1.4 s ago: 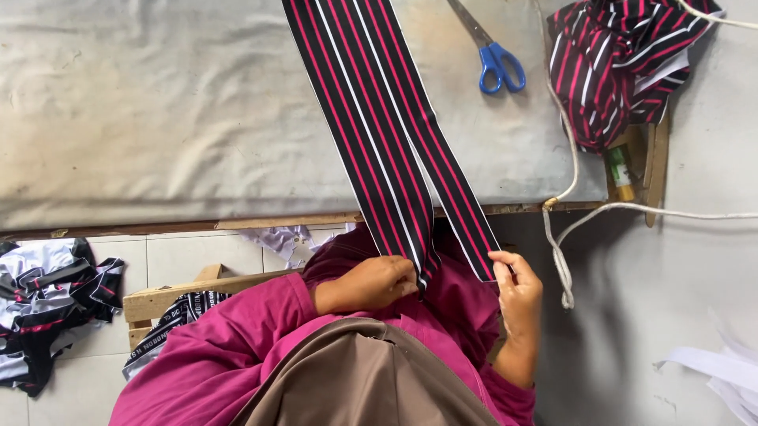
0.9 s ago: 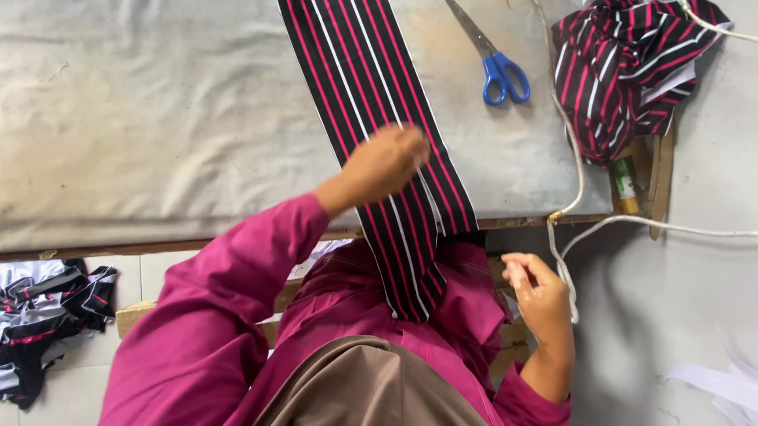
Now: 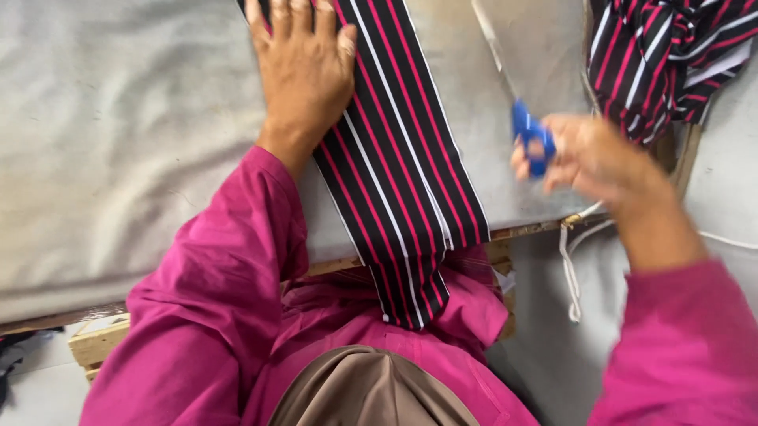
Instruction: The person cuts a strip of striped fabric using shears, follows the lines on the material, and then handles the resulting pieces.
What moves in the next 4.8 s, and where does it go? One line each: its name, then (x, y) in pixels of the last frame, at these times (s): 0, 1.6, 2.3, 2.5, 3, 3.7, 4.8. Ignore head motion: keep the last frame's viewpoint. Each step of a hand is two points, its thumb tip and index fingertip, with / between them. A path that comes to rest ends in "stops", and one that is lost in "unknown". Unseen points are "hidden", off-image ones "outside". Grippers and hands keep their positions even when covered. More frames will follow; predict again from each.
blue-handled scissors: (521, 114) (451, 230) (441, 209) (444, 211) (433, 188) (420, 151) (403, 100)
wide striped fabric piece: (370, 154) hidden (363, 149) (360, 146) (358, 149) (348, 119) (341, 110)
right hand: (532, 158)/(520, 152) (456, 259)/(448, 268) (443, 234)/(441, 245) (441, 239)/(450, 250) (426, 215)/(433, 225) (413, 173)/(419, 193) (384, 117)/(398, 140)

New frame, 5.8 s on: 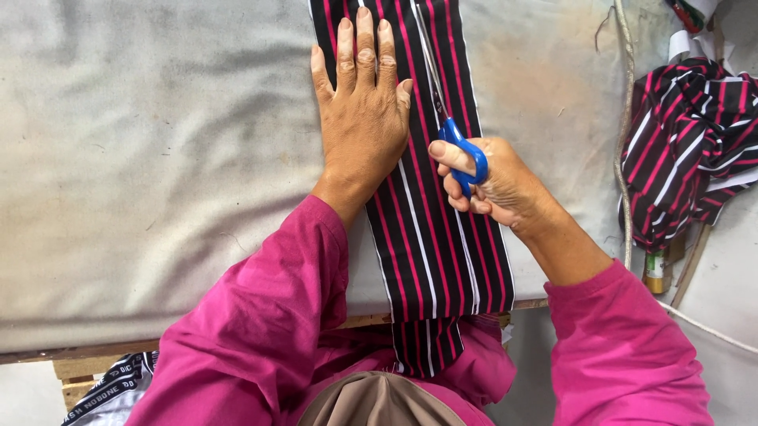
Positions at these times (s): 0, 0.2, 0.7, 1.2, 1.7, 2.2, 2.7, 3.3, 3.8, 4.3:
blue-handled scissors: (448, 123) (448, 108) (469, 134) (606, 110) stops
wide striped fabric piece: (405, 178) (405, 177) (403, 175) (413, 190) (420, 232) (424, 261) (429, 254) (403, 168) stops
narrow striped fabric strip: (488, 243) (488, 243) (488, 243) (488, 243) (518, 246) (521, 340) (500, 248) stops
left hand: (409, 79)/(385, 21) (409, 79)/(386, 22) (409, 79)/(386, 21) (403, 102)/(398, 69) (407, 266)/(408, 262) (419, 394)/(418, 384) (447, 247)/(440, 250) outside (491, 13)/outside outside
right hand: (432, 144)/(443, 170) (436, 126)/(437, 156) (465, 165)/(469, 179) (512, 246)/(535, 232) (537, 299)/(538, 299) outside/(572, 415) (551, 421)/(553, 399) (526, 379)/(516, 366) (540, 377)/(533, 357) (602, 285)/(601, 269)

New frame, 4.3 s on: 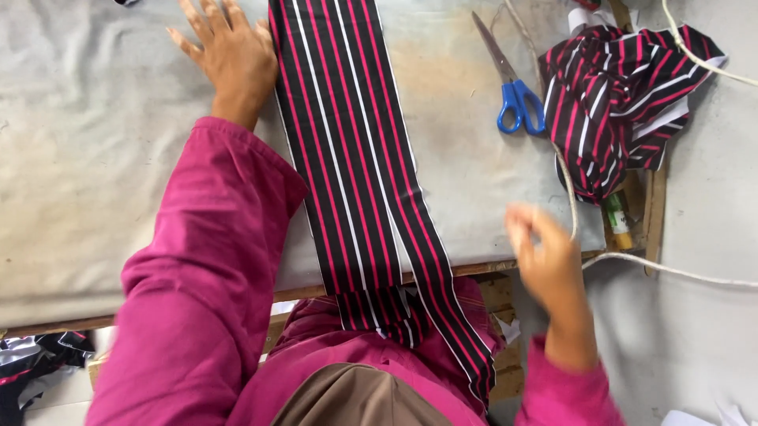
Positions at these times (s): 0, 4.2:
blue-handled scissors: (512, 83) (368, 183)
wide striped fabric piece: (341, 160) (347, 178)
left hand: (265, 23)/(234, 2) (313, 72)/(299, 41)
right hand: (515, 223)/(512, 209) (373, 211)/(377, 228)

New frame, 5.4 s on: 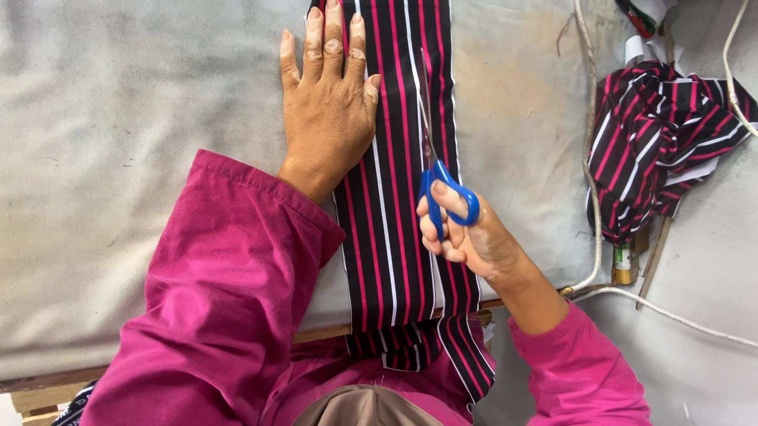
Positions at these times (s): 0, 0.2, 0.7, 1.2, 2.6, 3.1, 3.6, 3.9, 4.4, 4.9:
blue-handled scissors: (432, 166) (430, 155) (427, 130) (427, 108) (427, 43) (425, 28) (433, 23) (503, 50) stops
wide striped fabric piece: (384, 189) (384, 193) (382, 190) (380, 187) (381, 178) (380, 173) (381, 174) (382, 176) (389, 220) (392, 224)
narrow striped fabric strip: (457, 278) (457, 278) (457, 278) (457, 278) (457, 278) (457, 278) (457, 278) (457, 278) (535, 353) outside
left hand: (376, 74)/(360, 15) (375, 75)/(358, 16) (375, 74)/(357, 16) (375, 73)/(355, 14) (373, 73)/(354, 9) (374, 72)/(355, 11) (374, 72)/(355, 12) (379, 76)/(358, 15) (397, 155)/(396, 111) (487, 382)/(506, 321)
right hand: (434, 184)/(419, 211) (425, 177)/(420, 201) (417, 149)/(415, 177) (415, 123)/(413, 153) (414, 51)/(415, 90) (412, 27)/(407, 76) (426, 26)/(418, 63) (502, 153)/(507, 139) (471, 262)/(479, 265) (514, 377)/(514, 377)

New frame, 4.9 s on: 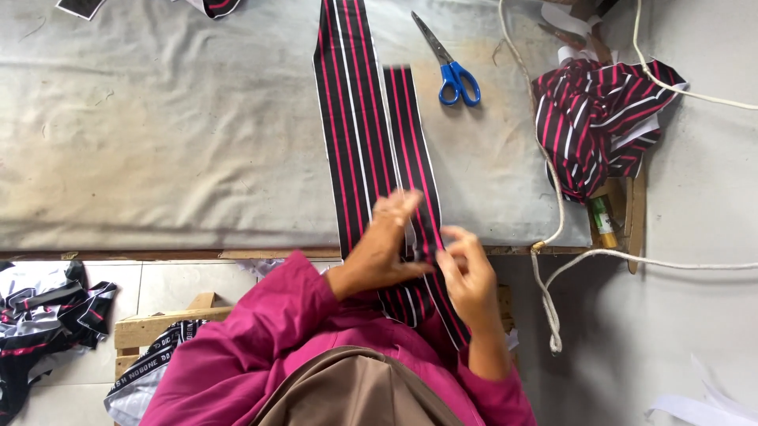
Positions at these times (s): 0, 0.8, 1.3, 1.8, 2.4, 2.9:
wide striped fabric piece: (361, 160) (361, 160) (361, 160) (361, 160) (361, 160) (366, 175)
narrow striped fabric strip: (423, 213) (483, 321) (620, 322) (585, 315) hidden hidden
left hand: (434, 273)/(426, 202) (457, 345)/(493, 308) (452, 343)/(463, 328) (451, 280)/(458, 287) (219, 53)/(246, 52) (371, 219)/(362, 192)
right hand: (443, 253)/(446, 256) (487, 335)/(478, 327) (571, 320)/(556, 317) (712, 292)/(682, 264) (492, 263)/(481, 246) (383, 257)/(405, 220)

